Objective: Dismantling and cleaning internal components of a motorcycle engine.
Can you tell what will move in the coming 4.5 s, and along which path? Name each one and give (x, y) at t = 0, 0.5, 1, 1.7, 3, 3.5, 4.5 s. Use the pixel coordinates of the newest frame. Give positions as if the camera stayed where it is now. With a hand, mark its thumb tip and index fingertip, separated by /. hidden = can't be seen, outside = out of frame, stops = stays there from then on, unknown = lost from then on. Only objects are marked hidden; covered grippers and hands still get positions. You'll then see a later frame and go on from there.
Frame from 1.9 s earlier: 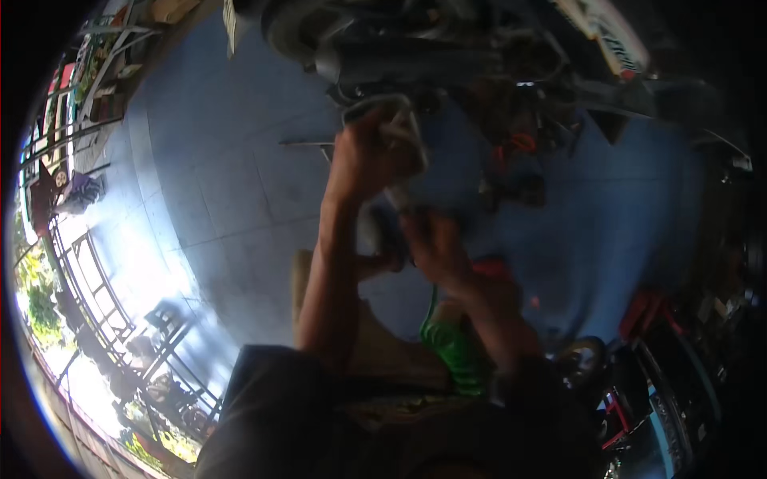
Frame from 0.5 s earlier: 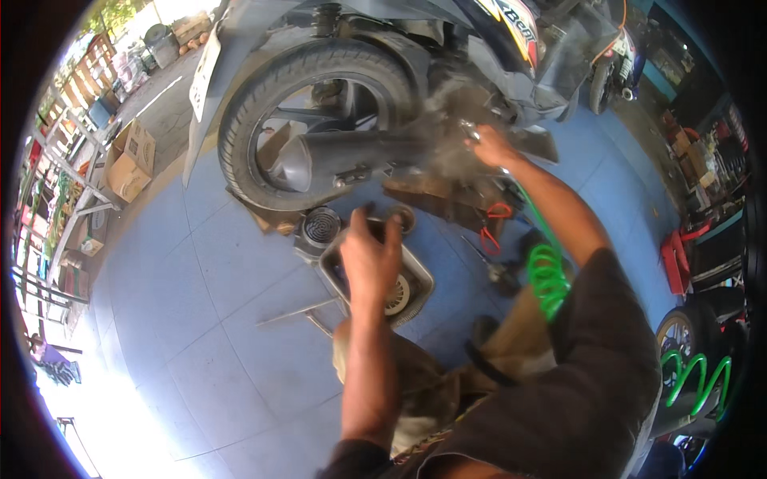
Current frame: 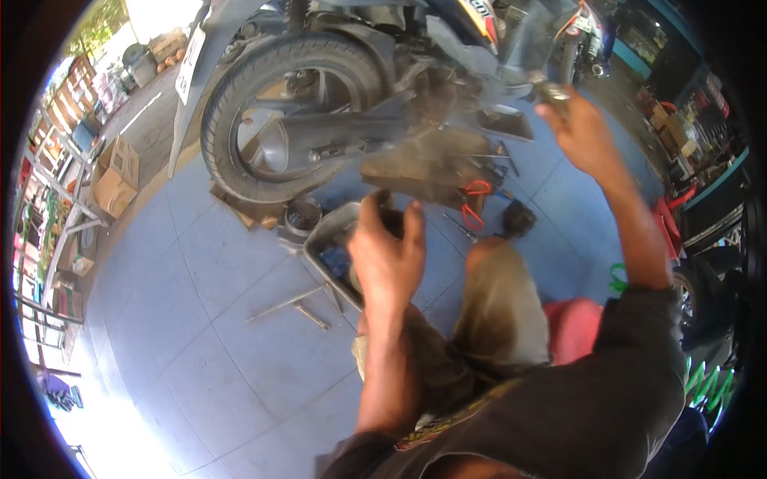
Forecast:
metal air blow gun with green coiled hose: (551, 93) (458, 113) (439, 105) (503, 113) (503, 97) (497, 130) (446, 115)
left hand: (412, 204)/(386, 195) (411, 219)/(386, 208) (399, 212)/(374, 204) (415, 219)/(391, 207) (393, 210)/(365, 205) (447, 140)/(428, 128) (411, 105)/(399, 101)
right hand: (539, 104)/(553, 94) (450, 117)/(458, 115) (431, 111)/(443, 114) (500, 116)/(503, 127) (492, 100)/(490, 119) (489, 127)/(485, 136) (439, 119)/(439, 128)

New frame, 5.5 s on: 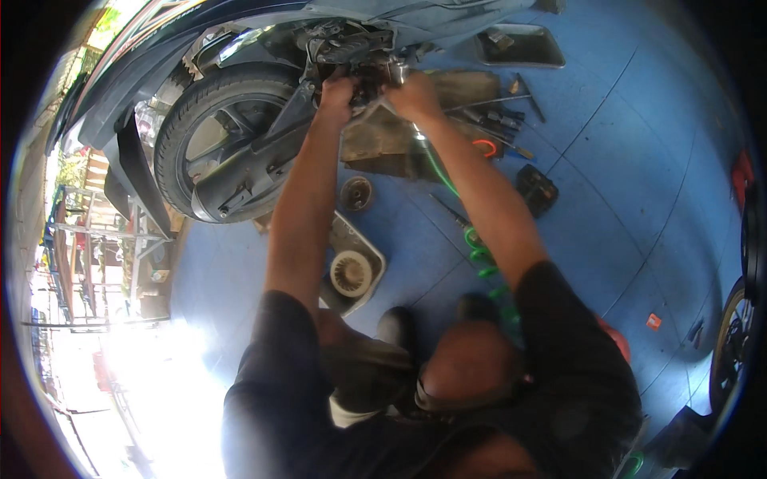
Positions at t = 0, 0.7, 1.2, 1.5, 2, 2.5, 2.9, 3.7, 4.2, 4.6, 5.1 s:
metal air blow gun with green coiled hose: (397, 75) (412, 79) (396, 90) (383, 108) (398, 69) (409, 104) (377, 82) (377, 67) (399, 100) (425, 84) (383, 80)
stator with copper coils: (364, 84) (373, 74) (375, 78) (367, 75) (374, 75) (373, 76) (340, 81) (348, 80) (362, 80) (376, 71) (321, 75)
left hand: (360, 76)/(357, 64) (361, 74)/(359, 62) (368, 71)/(367, 61) (361, 73)/(359, 65) (368, 74)/(366, 58) (363, 73)/(370, 59) (334, 74)/(346, 65) (339, 71)/(360, 61) (350, 72)/(368, 57) (359, 72)/(368, 70) (306, 56)/(311, 57)
right hand: (382, 90)/(398, 93) (396, 94)/(413, 95) (381, 102)/(392, 106) (368, 120)/(379, 130) (383, 77)/(401, 81) (386, 122)/(393, 117) (365, 92)/(371, 91) (360, 83)/(373, 80) (383, 120)/(389, 118) (404, 91)/(408, 100) (369, 89)/(381, 87)

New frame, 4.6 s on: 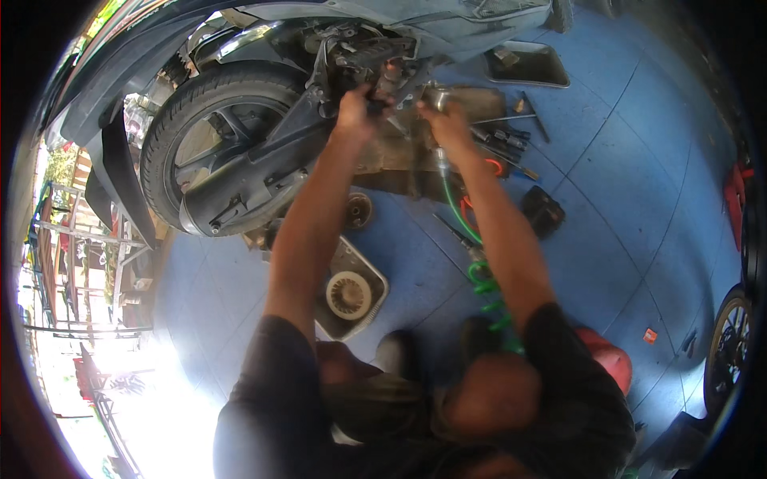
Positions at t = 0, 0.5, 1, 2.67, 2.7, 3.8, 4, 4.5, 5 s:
metal air blow gun with green coiled hose: (437, 99) (391, 92) (392, 92) (367, 84) (370, 82) (375, 63) (400, 64) (380, 62) (352, 203)
stator with copper coils: (385, 83) (328, 82) (338, 80) (363, 81) (366, 82) (377, 87) (393, 84) (373, 83) (374, 80)
left hand: (366, 82)/(375, 81) (315, 60)/(319, 62) (318, 73)/(320, 84) (393, 86)/(378, 72) (394, 85)/(379, 71) (404, 90)/(390, 76) (407, 91)/(388, 73) (402, 86)/(379, 68) (387, 91)/(362, 79)
right hand: (416, 106)/(419, 115) (377, 102)/(388, 100) (378, 101)/(393, 93) (367, 103)/(381, 86) (365, 97)/(380, 82) (356, 80)/(383, 77) (383, 72)/(396, 71) (363, 73)/(386, 68) (337, 242)/(342, 212)

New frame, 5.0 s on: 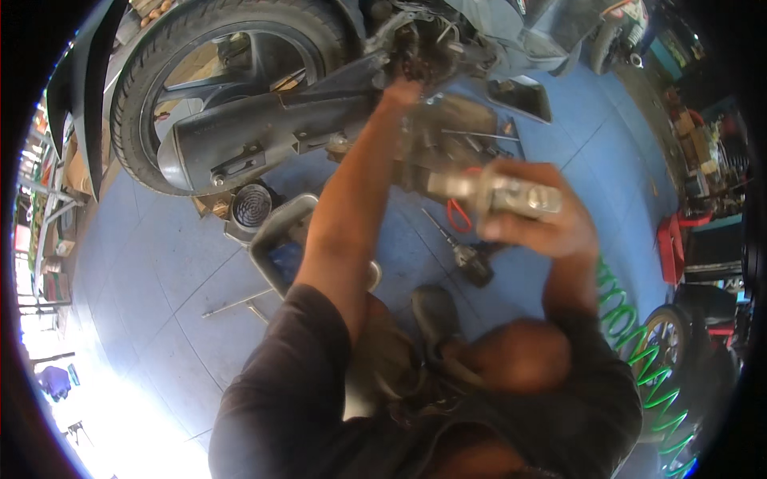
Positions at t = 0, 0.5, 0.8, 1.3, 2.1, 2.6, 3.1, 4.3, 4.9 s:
metal air blow gun with green coiled hose: (509, 195) (488, 95) (444, 76) (419, 75) (433, 63) (420, 44) (444, 53) (477, 120) (447, 100)
stator with copper coils: (411, 67) (430, 67) (409, 69) (393, 76) (407, 70) (399, 73) (399, 73) (402, 73) (422, 71)
left hand: (423, 82)/(396, 61) (443, 85)/(428, 68) (431, 91)/(400, 67) (418, 99)/(403, 83) (433, 98)/(402, 59) (427, 102)/(399, 64) (426, 101)/(405, 69) (426, 96)/(418, 90) (412, 120)/(397, 103)
right hand: (485, 226)/(479, 197) (461, 123)/(480, 109) (438, 81)/(451, 84) (409, 98)/(425, 105) (427, 75)/(440, 72) (415, 55)/(429, 54) (437, 65)/(449, 67) (455, 141)/(456, 126) (440, 111)/(448, 112)

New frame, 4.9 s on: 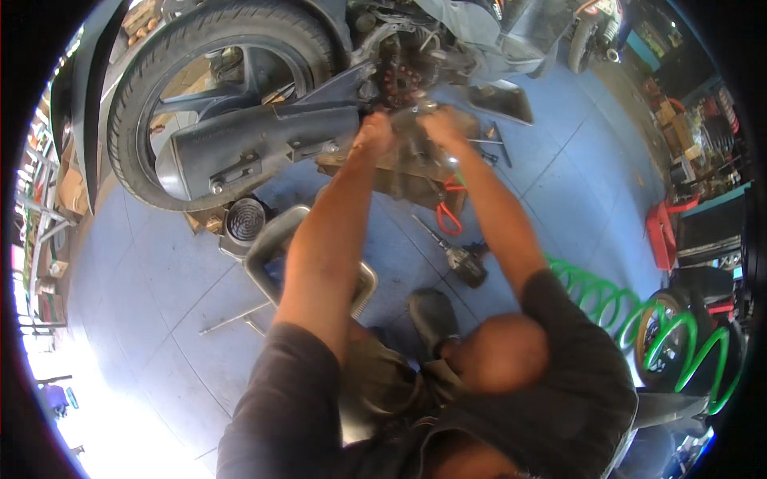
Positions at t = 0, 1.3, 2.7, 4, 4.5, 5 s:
metal air blow gun with green coiled hose: (425, 110) (396, 95) (403, 251) (361, 201) (431, 266) (403, 217)
round metal flywheel rotor: (321, 202) (321, 202) (321, 202) (352, 189) (346, 199) (378, 224)
left hand: (394, 132)/(379, 117) (379, 209)/(376, 190) (364, 218)/(359, 232) (371, 201)/(363, 184) (360, 209)/(357, 193) (393, 237)/(403, 216)
right hand: (419, 121)/(427, 121) (384, 106)/(394, 119) (393, 263)/(391, 247) (362, 217)/(364, 205) (429, 267)/(423, 239) (407, 236)/(414, 231)

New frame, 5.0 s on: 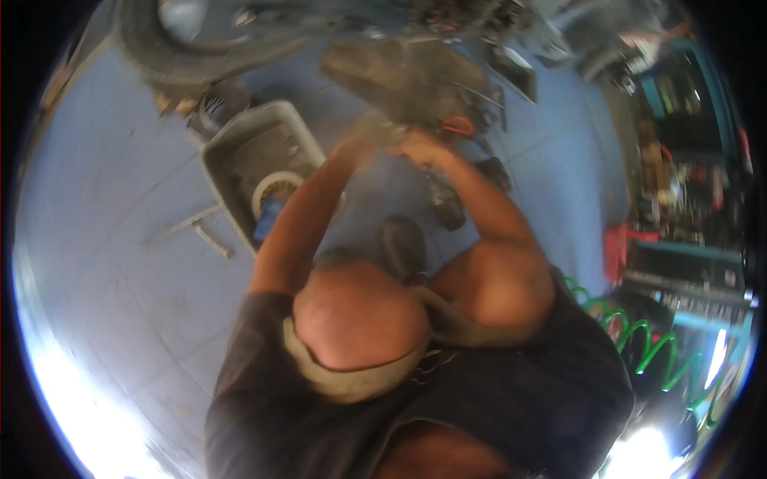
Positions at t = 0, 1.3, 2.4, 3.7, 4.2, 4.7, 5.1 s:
metal air blow gun with green coiled hose: (393, 135) (576, 322) (518, 140) (514, 128) (499, 111) (474, 112) (517, 124)
round metal flywheel rotor: (372, 132) (448, 136) (508, 116) (477, 99) (486, 98) (473, 94) (485, 105)
left hand: (378, 153)/(395, 134) (442, 143)/(432, 142) (472, 93)/(477, 95) (440, 86)/(458, 82) (448, 83)/(469, 81) (448, 99)/(457, 82) (451, 77)/(475, 78)
right hand: (392, 156)/(400, 153) (568, 327)/(578, 304) (504, 140)/(503, 141) (494, 129)/(492, 130) (485, 113)/(488, 103) (467, 133)/(465, 128) (498, 138)/(499, 129)

